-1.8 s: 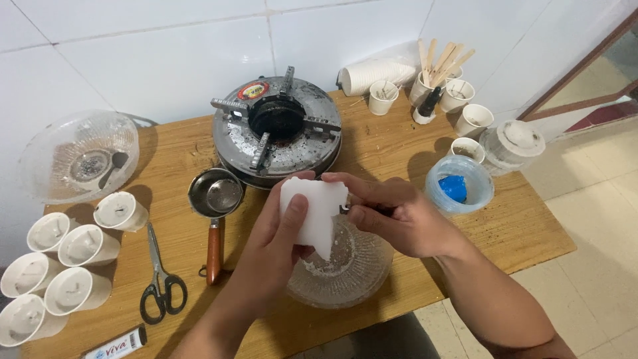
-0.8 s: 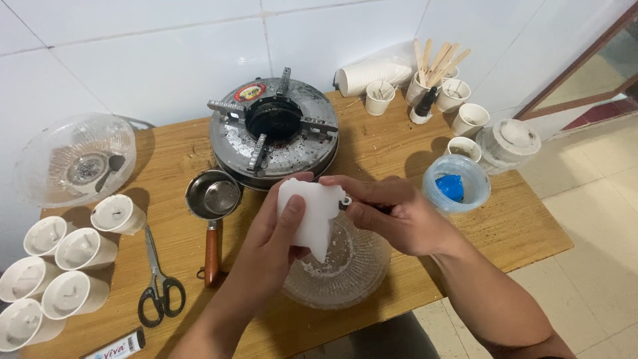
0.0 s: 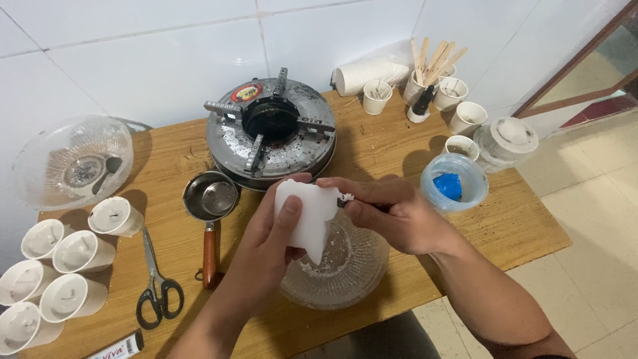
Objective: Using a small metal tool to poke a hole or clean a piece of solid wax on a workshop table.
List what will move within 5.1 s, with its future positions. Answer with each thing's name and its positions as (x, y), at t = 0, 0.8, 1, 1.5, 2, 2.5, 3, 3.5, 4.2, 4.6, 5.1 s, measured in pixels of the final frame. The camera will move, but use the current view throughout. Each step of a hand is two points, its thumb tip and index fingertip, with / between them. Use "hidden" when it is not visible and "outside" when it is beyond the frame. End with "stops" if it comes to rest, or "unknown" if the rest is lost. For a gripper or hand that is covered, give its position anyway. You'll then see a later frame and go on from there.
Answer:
small metal tool with dark handle: (368, 205) (357, 217) (357, 216) (359, 214) (362, 212) (365, 213) (360, 217) (362, 215) stops
right hand: (347, 209)/(324, 183) (339, 224)/(320, 175) (336, 224)/(319, 174) (340, 221)/(320, 182) (342, 217)/(322, 184) (345, 220)/(322, 185) (341, 225)/(319, 183) (343, 221)/(320, 187) stops

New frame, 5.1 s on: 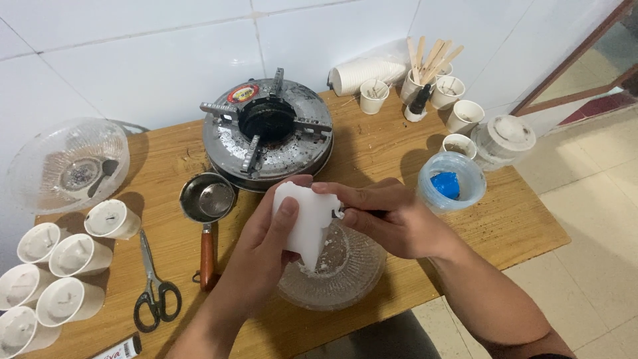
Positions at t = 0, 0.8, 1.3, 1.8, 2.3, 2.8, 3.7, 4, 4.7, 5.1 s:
white wax block: (307, 219) (307, 220) (307, 219) (307, 219) (307, 219) (308, 222) (305, 204) (308, 202) (305, 220) (301, 222)
small metal tool with dark handle: (363, 212) (363, 212) (363, 211) (363, 209) (364, 209) (364, 210) (361, 183) (364, 191) (363, 218) (358, 219)
left hand: (290, 199)/(311, 183) (291, 199)/(312, 184) (291, 199)/(313, 183) (291, 198)/(313, 184) (292, 198)/(315, 186) (292, 200)/(315, 188) (288, 176)/(311, 176) (300, 169)/(313, 165) (292, 195)/(310, 171) (288, 197)/(308, 174)
right hand: (342, 217)/(317, 187) (344, 217)/(319, 187) (345, 215)/(319, 186) (344, 214)/(319, 189) (344, 212)/(320, 190) (342, 210)/(315, 188) (344, 183)/(321, 163) (350, 193)/(324, 171) (345, 221)/(318, 185) (344, 222)/(318, 192)

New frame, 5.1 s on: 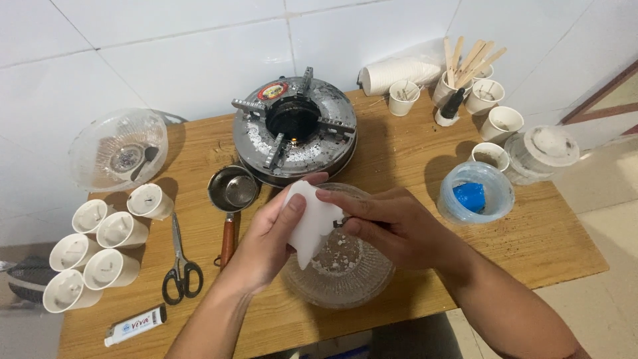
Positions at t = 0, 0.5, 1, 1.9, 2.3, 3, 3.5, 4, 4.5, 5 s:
white wax block: (311, 219) (311, 220) (311, 222) (295, 211) (295, 212) (301, 216) stops
small metal tool with dark handle: (364, 222) (364, 221) (366, 219) (346, 213) (343, 221) (355, 218) (350, 227) (354, 223) (358, 220) (349, 229)
left hand: (300, 194)/(323, 174) (300, 193)/(327, 178) (299, 194)/(327, 184) (279, 183)/(310, 171) (282, 186)/(313, 170) (290, 188)/(320, 174) (292, 187)/(321, 177) (293, 190)/(322, 180) (296, 192)/(325, 182) (294, 185)/(326, 179)
right hand: (350, 224)/(326, 192) (349, 221)/(326, 194) (348, 223)/(324, 196) (330, 213)/(308, 179) (327, 221)/(302, 175) (336, 215)/(307, 183) (333, 223)/(305, 188) (332, 226)/(306, 188) (338, 222)/(313, 193) (333, 219)/(305, 186)

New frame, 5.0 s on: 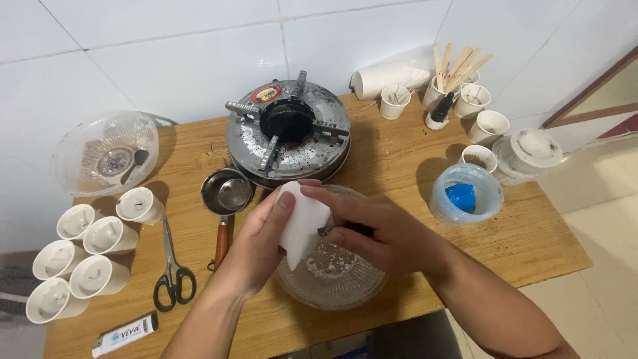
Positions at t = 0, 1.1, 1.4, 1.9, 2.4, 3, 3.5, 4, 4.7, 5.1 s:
right hand: (333, 219)/(305, 187) (326, 227)/(307, 181) (334, 219)/(311, 182) (324, 229)/(305, 183) (324, 231)/(305, 184) (327, 229)/(306, 186) (332, 225)/(308, 187) (326, 234)/(305, 187) stops

